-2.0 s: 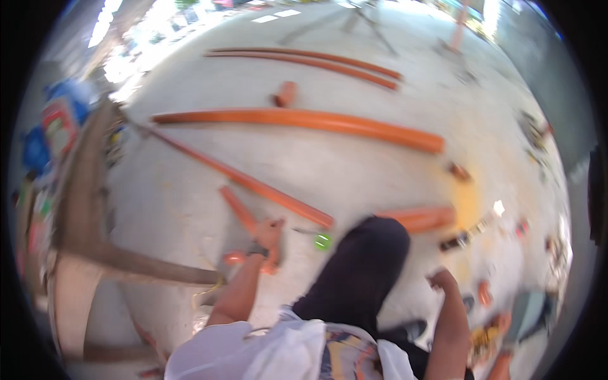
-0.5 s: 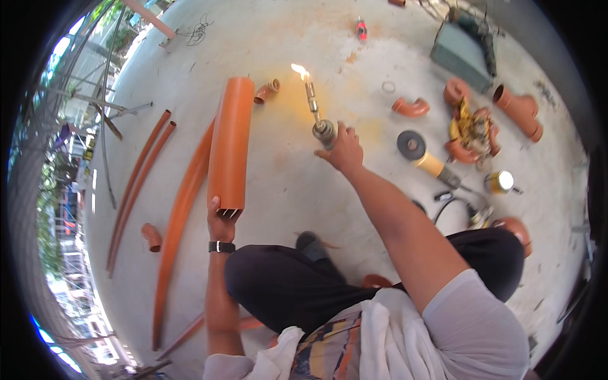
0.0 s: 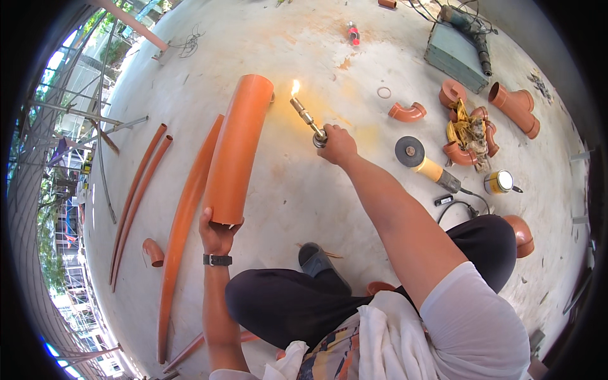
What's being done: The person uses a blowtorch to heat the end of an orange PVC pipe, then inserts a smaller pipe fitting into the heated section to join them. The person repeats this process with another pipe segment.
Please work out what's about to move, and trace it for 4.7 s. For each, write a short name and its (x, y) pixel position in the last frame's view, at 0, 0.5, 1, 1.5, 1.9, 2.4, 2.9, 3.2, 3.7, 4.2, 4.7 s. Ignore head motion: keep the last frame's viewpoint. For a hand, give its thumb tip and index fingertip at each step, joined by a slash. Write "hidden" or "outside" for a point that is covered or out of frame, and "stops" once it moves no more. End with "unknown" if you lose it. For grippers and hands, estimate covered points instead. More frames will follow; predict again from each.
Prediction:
short wide orange PVC pipe: (238, 147) (240, 158) (233, 144) (235, 140) (231, 139) (231, 142) (232, 142) (232, 139) (236, 145) (241, 134) (242, 138)
left hand: (204, 207)/(220, 197) (214, 220)/(223, 206) (212, 199)/(194, 186) (217, 209)/(188, 192) (180, 186)/(211, 187) (202, 195)/(196, 189) (224, 211)/(183, 181) (209, 206)/(183, 187) (212, 213)/(205, 189) (232, 211)/(192, 179) (214, 198)/(207, 188)
right hand: (321, 151)/(325, 133) (335, 169)/(342, 157) (222, 148)/(244, 152) (210, 147)/(235, 150) (219, 142)/(225, 148) (217, 141)/(229, 150) (218, 135)/(228, 146) (217, 137)/(226, 144) (223, 151)/(229, 151) (223, 140)/(230, 145) (226, 153)/(232, 146)

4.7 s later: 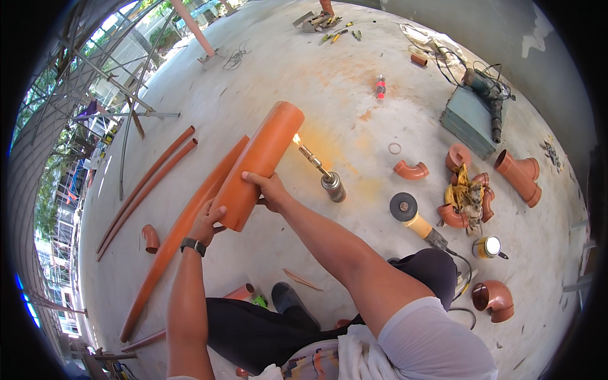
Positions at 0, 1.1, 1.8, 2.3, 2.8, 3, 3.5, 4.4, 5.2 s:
short wide orange PVC pipe: (258, 164) (257, 160) (259, 167) (262, 164) (262, 166) (260, 167) (259, 167) (262, 173) (259, 179)
left hand: (222, 207)/(218, 197) (234, 223)/(205, 190) (220, 215)/(225, 201) (241, 229)/(214, 194) (216, 207)/(227, 209) (218, 212)/(228, 209) (238, 227)/(211, 201) (243, 228)/(235, 206) (248, 222)/(241, 201)

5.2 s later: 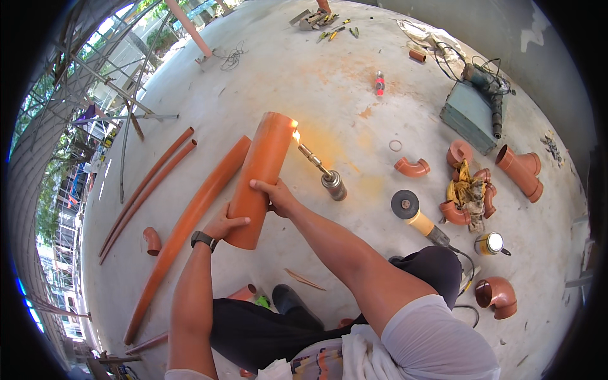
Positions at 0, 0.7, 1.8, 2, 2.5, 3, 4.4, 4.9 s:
short wide orange PVC pipe: (260, 178) (266, 171) (266, 167) (267, 168) (264, 170) (268, 165) (271, 169) (268, 173)
left hand: (250, 221)/(243, 200) (253, 229)/(227, 195) (253, 223)/(227, 189) (256, 224)/(226, 190) (254, 219)/(247, 200) (259, 220)/(232, 188) (264, 222)/(234, 188) (261, 216)/(246, 191)

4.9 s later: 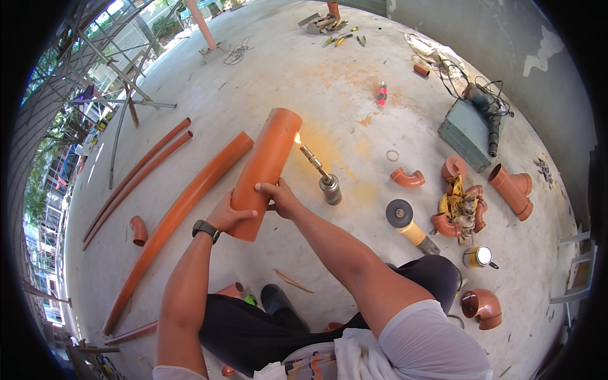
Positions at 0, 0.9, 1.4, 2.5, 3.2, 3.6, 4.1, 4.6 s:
left hand: (255, 215)/(240, 188) (261, 216)/(231, 180) (254, 216)/(249, 195) (264, 215)/(238, 181) (256, 226)/(233, 188) (252, 224)/(232, 191) (246, 224)/(232, 193) (246, 218)/(234, 194)
right hand: (256, 184)/(260, 176) (254, 174)/(259, 171) (258, 177)/(260, 173) (257, 178)/(260, 174) (259, 173)/(263, 169) (256, 174)/(259, 171) stops

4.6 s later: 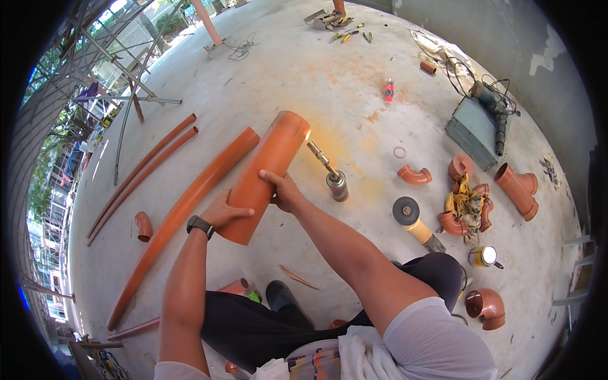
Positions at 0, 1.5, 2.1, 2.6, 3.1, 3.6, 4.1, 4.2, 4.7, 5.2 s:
left hand: (251, 214)/(239, 190) (245, 228)/(236, 195) (245, 212)/(235, 190) (251, 221)/(235, 190) (255, 214)/(234, 181) (249, 217)/(236, 188) (254, 216)/(230, 184) (253, 210)/(238, 189) (251, 222)/(232, 189) (243, 217)/(241, 195)

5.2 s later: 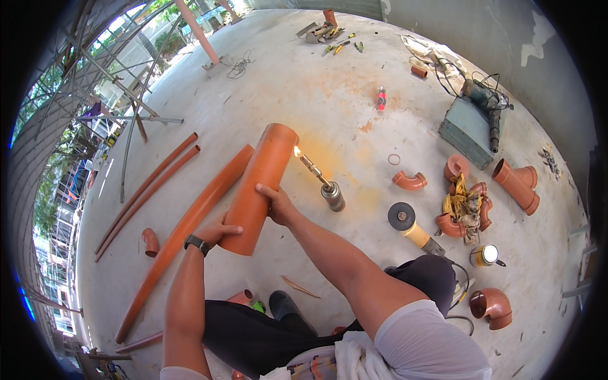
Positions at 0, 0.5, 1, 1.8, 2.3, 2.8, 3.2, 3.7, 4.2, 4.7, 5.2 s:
short wide orange PVC pipe: (258, 187) (266, 180) (270, 177) (267, 184) (270, 182) (269, 180) (273, 181) (268, 181) (273, 180) (267, 183) (266, 187)
left hand: (243, 229)/(242, 209) (255, 225)/(236, 199) (262, 230)/(231, 197) (265, 229)/(242, 203) (265, 224)/(249, 201) (266, 225)/(248, 200) (273, 230)/(245, 198) (265, 221)/(251, 203) (271, 229)/(240, 197) (267, 222)/(248, 200) (265, 227)/(246, 201)

